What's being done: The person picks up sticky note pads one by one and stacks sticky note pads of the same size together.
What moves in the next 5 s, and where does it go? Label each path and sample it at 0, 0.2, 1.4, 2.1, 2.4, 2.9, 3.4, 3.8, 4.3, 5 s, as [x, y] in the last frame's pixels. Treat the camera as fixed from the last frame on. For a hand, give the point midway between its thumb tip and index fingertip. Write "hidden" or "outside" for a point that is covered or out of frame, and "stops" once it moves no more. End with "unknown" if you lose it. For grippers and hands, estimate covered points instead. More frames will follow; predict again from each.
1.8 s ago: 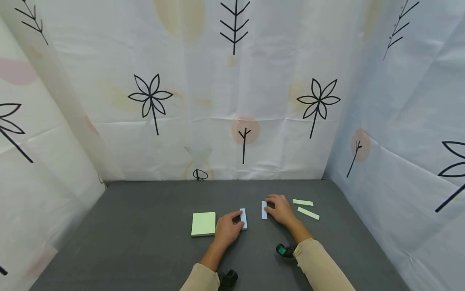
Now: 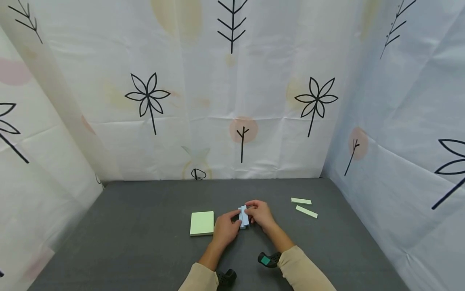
right hand: [244, 209] [244, 210] [241, 210] [241, 211] [242, 211] [254, 208] [278, 205] [293, 208] [297, 208] [301, 210]

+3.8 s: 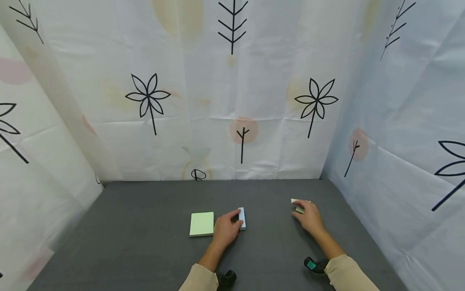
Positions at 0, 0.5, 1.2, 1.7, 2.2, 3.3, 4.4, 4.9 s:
narrow light green sticky note pad: [306, 213] [306, 212] [306, 212] [299, 212] [281, 209] [271, 210] stops
right hand: [293, 209] [297, 209] [301, 210] [297, 210] [278, 208] [262, 210] [266, 207] [268, 207]

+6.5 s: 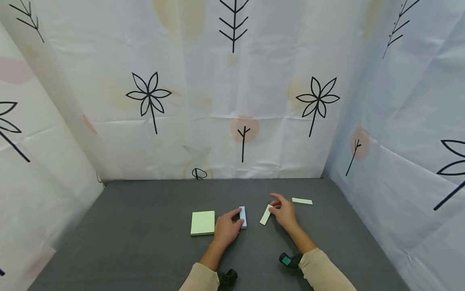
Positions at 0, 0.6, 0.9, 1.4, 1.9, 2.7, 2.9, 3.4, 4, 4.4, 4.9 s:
narrow light green sticky note pad: [267, 214] [252, 218] [249, 216] [248, 214] [246, 214] stops
right hand: [269, 203] [251, 204] [248, 202] [246, 201] [245, 202] stops

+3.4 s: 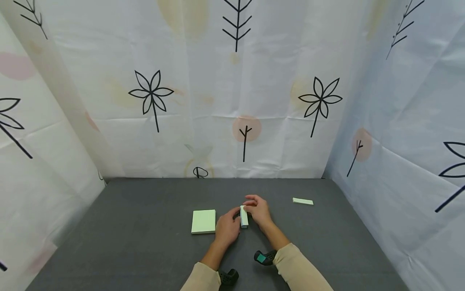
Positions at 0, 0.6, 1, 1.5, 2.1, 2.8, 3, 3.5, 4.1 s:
narrow light green sticky note pad: [303, 200] [303, 200] [303, 200] [303, 200] [303, 200] [303, 200] [303, 200] [301, 201] [292, 199]
right hand: [243, 203] [243, 204] [243, 203] [244, 203] [249, 203] [285, 196] [295, 197] [298, 200] [289, 201]

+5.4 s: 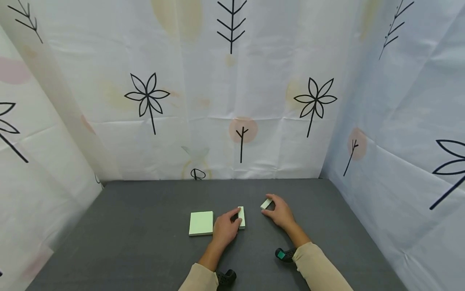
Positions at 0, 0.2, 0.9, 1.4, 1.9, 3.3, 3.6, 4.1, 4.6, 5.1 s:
narrow light green sticky note pad: [267, 202] [267, 202] [266, 201] [267, 202] [267, 202] [264, 203] [261, 202] [253, 207] [245, 214] [245, 215]
right hand: [264, 204] [264, 206] [263, 208] [264, 208] [265, 207] [268, 197] [264, 197] [254, 200] [246, 208] [242, 209]

